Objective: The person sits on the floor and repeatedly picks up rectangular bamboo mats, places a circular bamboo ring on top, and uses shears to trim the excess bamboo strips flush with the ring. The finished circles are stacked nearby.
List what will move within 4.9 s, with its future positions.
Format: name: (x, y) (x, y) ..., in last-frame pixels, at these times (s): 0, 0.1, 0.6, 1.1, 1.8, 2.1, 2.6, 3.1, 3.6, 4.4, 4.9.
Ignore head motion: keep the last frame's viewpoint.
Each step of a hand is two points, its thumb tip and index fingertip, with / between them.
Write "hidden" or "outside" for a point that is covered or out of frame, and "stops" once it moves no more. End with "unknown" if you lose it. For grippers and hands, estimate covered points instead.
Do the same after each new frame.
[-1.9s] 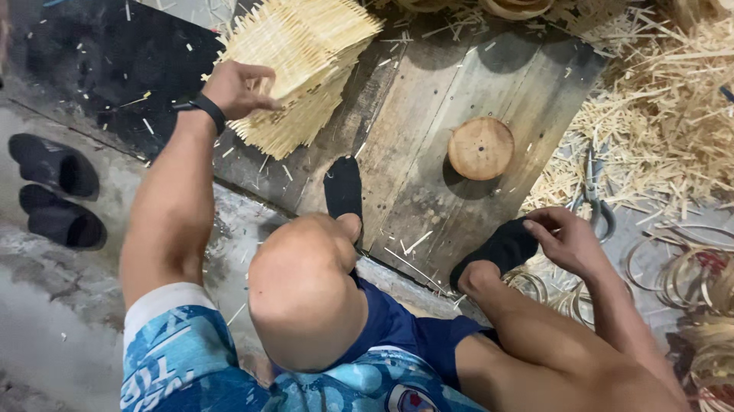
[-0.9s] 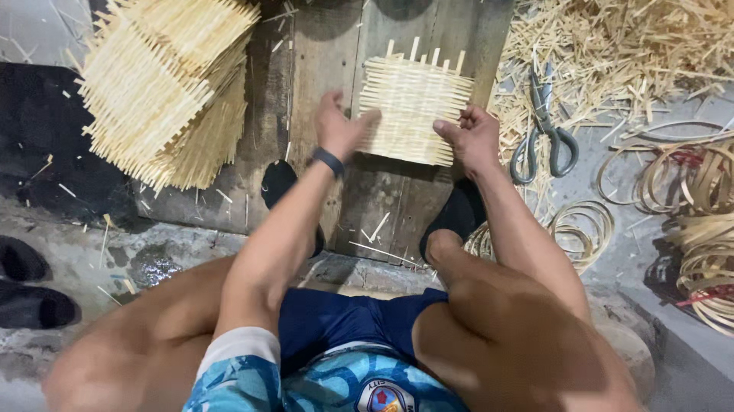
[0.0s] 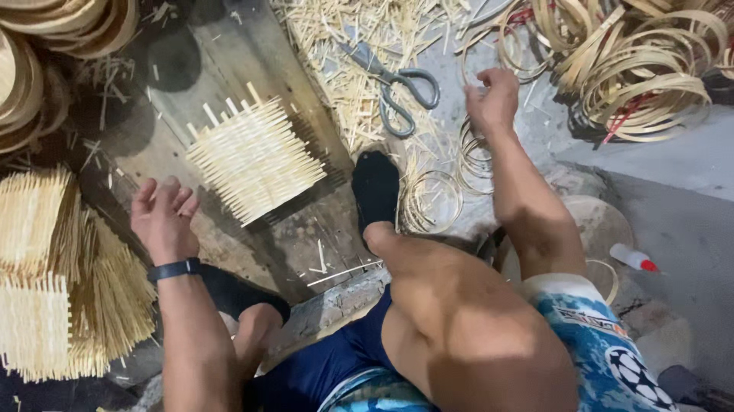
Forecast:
woven bamboo mat: (255, 160) (255, 160) (255, 160) (255, 160) (255, 160) (255, 160) (255, 160) (255, 160) (255, 160) (266, 140) (270, 134)
thin bamboo ring: (491, 63) (489, 62) (324, 122) (314, 190) (294, 166) (298, 183) (279, 147) (284, 149) (292, 139) (296, 136) (296, 133)
left hand: (172, 182)/(152, 178) (169, 178)/(143, 173) (270, 108)/(288, 110) (252, 100)/(286, 157) (226, 133)/(248, 143) (248, 133)/(247, 147) (241, 155)/(236, 149) (252, 158)/(247, 158) (261, 145)/(256, 148) (267, 103)/(270, 101) (265, 102)/(271, 101)
right hand: (471, 90)/(482, 77) (468, 94)/(473, 87) (364, 125)/(362, 106) (291, 165)/(284, 157) (330, 109)/(324, 132) (302, 125)/(320, 152) (306, 119)/(313, 115) (310, 127)/(313, 119) (315, 116)/(317, 109) (310, 160)/(319, 173) (307, 163)/(315, 175)

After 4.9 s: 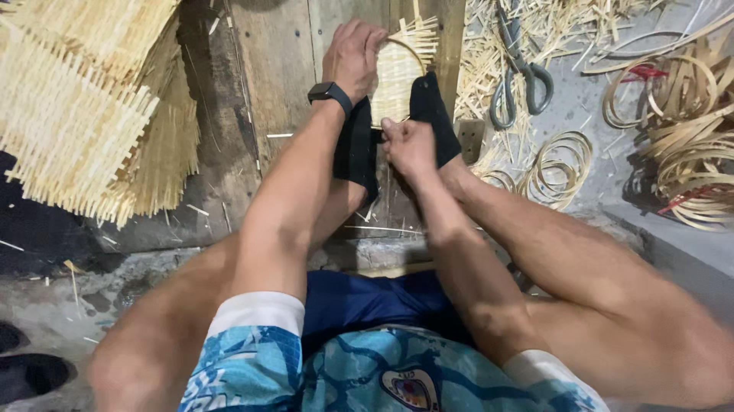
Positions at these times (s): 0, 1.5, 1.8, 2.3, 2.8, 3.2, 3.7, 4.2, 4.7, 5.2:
woven bamboo mat: (397, 76) (443, 98) (443, 79) (443, 83) (436, 79) (442, 71) (438, 68) (439, 77) (431, 82) (433, 83)
thin bamboo ring: (392, 84) (393, 88) (403, 76) (404, 76) (405, 82) (407, 81) (405, 84) (409, 86) (404, 89) (402, 87)
grey metal shears: (516, 63) (516, 95) (542, 109) (499, 114) (478, 87) (485, 81) (476, 77) (465, 70) stops
round wooden mold block: hidden (394, 91) (404, 82) (404, 79) (408, 84) (411, 83) (405, 89) (409, 88) (404, 91) (402, 90)
left hand: (376, 34)/(379, 35) (399, 115)/(379, 62) (396, 114)/(407, 65) (399, 112)/(408, 60) (418, 113)/(391, 58) (410, 114)/(413, 63) (428, 109)/(417, 73) (414, 125)/(425, 93) (408, 115)/(386, 67) (424, 111)/(411, 66)
right hand: (386, 121)/(388, 137) (516, 130)/(524, 116) (510, 133)/(509, 131) (462, 146)/(470, 147) (490, 106)/(510, 93) (480, 104)/(512, 85) (478, 100)/(507, 80) (487, 94)/(507, 77) (489, 93)/(506, 73) (480, 95)/(504, 74)

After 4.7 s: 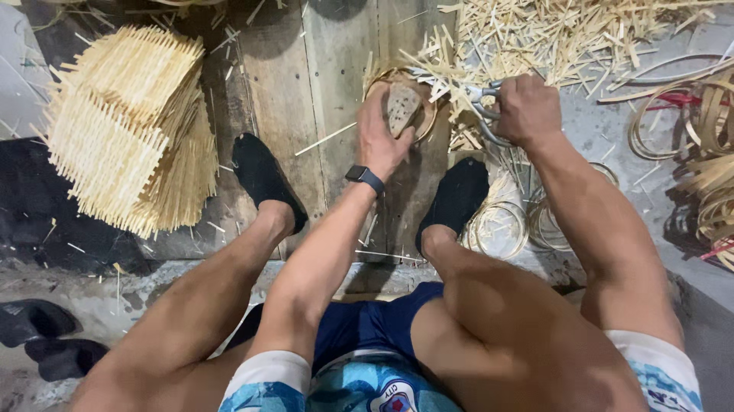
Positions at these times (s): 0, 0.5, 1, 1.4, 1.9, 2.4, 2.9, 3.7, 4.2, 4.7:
woven bamboo mat: (401, 101) (399, 102) (405, 107) (405, 108) (408, 109) (415, 134) (412, 120) (385, 126) hidden hidden
thin bamboo ring: (401, 105) (399, 104) (405, 107) (405, 108) (408, 109) (415, 134) (412, 120) (385, 126) hidden hidden
grey metal shears: (473, 94) (467, 91) (460, 93) (461, 95) (544, 65) stops
round wooden mold block: (401, 108) (399, 107) (406, 109) (408, 111) (409, 119) (419, 133) (414, 118) (415, 146) (431, 142) (400, 129)
left hand: (407, 129)/(384, 86) (421, 126)/(407, 86) (416, 136)/(427, 104) (415, 143)/(430, 121) (400, 89)/(400, 75) (401, 102)/(402, 97) (392, 130)/(398, 126) (369, 92)/(378, 105) (308, 11)/(308, 2) (360, 112)/(351, 109)
right hand: (491, 109)/(508, 91) (482, 111)/(506, 91) (481, 116)/(505, 97) (481, 122)/(502, 100) (508, 107)/(546, 78) (444, 128)/(442, 132) (436, 132)/(436, 138) (417, 143)/(414, 137) (444, 139)/(428, 137) (422, 124)/(419, 116)

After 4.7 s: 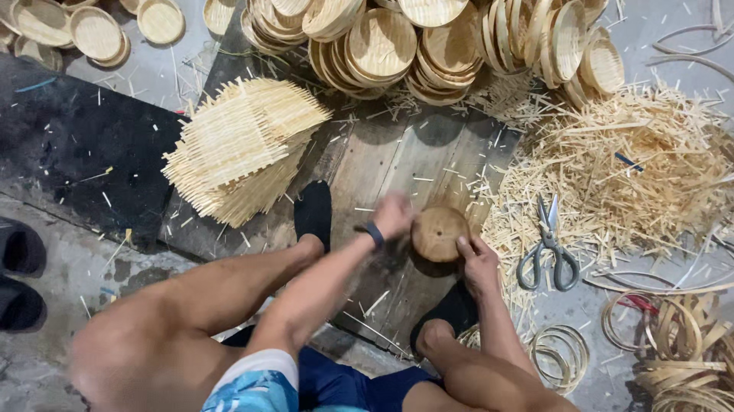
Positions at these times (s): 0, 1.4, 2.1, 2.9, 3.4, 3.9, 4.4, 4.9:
thin bamboo ring: hidden hidden (579, 343) (579, 343) (572, 341) (572, 270) (568, 280) (541, 282)
left hand: (417, 208)/(409, 203) (435, 262)/(441, 241) (393, 210)/(383, 194) (378, 192)/(372, 181) (397, 199)/(394, 187) (569, 274)/(583, 245) (569, 257)/(569, 232) (505, 233)/(513, 241)
right hand: (460, 237)/(457, 232) (478, 239)/(486, 242) (555, 284)/(566, 283) (605, 354)/(617, 351) (588, 322)/(590, 320) (579, 277)/(582, 270) (571, 294)/(584, 288) (566, 256)/(577, 246)

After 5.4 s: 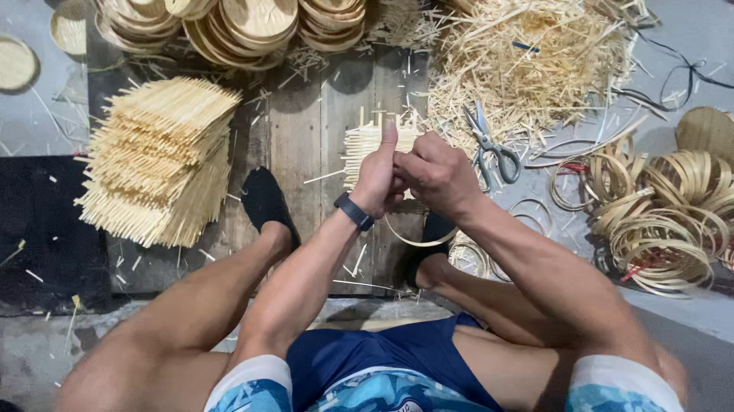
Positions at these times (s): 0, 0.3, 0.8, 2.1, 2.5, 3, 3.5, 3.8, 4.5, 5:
woven bamboo mat: (373, 154) (373, 154) (373, 154) (373, 154) (373, 154) (373, 154) (373, 154) (399, 154) (400, 152) (394, 145)
thin bamboo ring: (420, 208) (389, 143) (395, 171) (379, 172) (387, 171) (388, 171) (390, 172) (394, 166) (392, 164) (388, 156)
left hand: (383, 124)/(392, 166) (349, 120)/(370, 123) (376, 132)/(374, 143) (350, 163)/(349, 156) (358, 168)/(353, 159) (361, 166)/(357, 161) (369, 155)/(367, 142) (389, 139)/(388, 134) (388, 132)/(383, 135) (384, 128)/(379, 133)
right hand: (401, 171)/(398, 162) (422, 125)/(418, 123) (418, 137)/(425, 162) (410, 165)/(412, 158) (413, 161)/(417, 158) (413, 164)/(417, 160) (411, 168)/(415, 177) (384, 193)/(383, 201) (391, 191)/(385, 198) (410, 138)/(411, 143)

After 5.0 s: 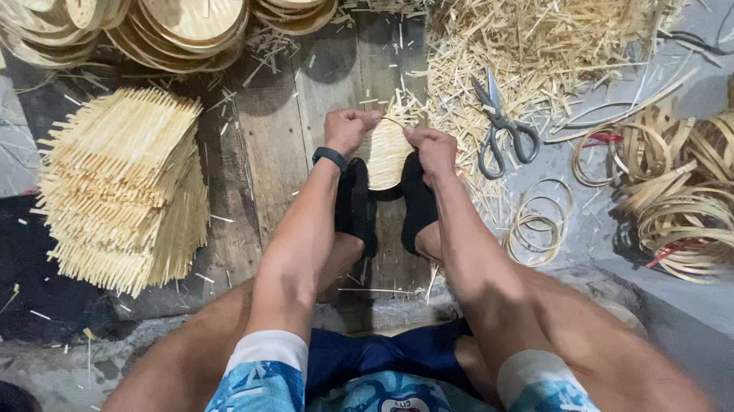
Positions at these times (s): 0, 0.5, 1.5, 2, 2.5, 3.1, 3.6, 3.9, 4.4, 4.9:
woven bamboo mat: (385, 149) (368, 147) (391, 175) (397, 157) (400, 167) (388, 162) (394, 162) (389, 159) (393, 162) (395, 164)
thin bamboo ring: (383, 152) (371, 153) (382, 166) (386, 153) (391, 167) stops
grey metal shears: (499, 122) (499, 122) (499, 122) (501, 164) (441, 166) (460, 156) (441, 156) (448, 160) (440, 156) (432, 161)
round wooden mold block: hidden hidden (381, 163) (388, 159) (392, 169) (386, 168) (396, 168) (388, 168) stops
left hand: (376, 119)/(372, 124) (350, 140)/(345, 141) (366, 204)/(373, 192) (398, 183)/(386, 149) (400, 192)/(398, 155) (393, 181)/(374, 149) (395, 185)/(394, 151) (404, 187)/(394, 155) (401, 189)/(387, 151) (403, 192)/(398, 152)
right hand: (407, 132)/(408, 137) (353, 122)/(366, 122) (513, 176)/(525, 170) (496, 191)/(503, 179) (456, 180)/(470, 170) (468, 167)/(484, 155) (455, 173)/(473, 158) (461, 168)/(475, 159) (451, 177)/(468, 159) (451, 172)/(467, 160)

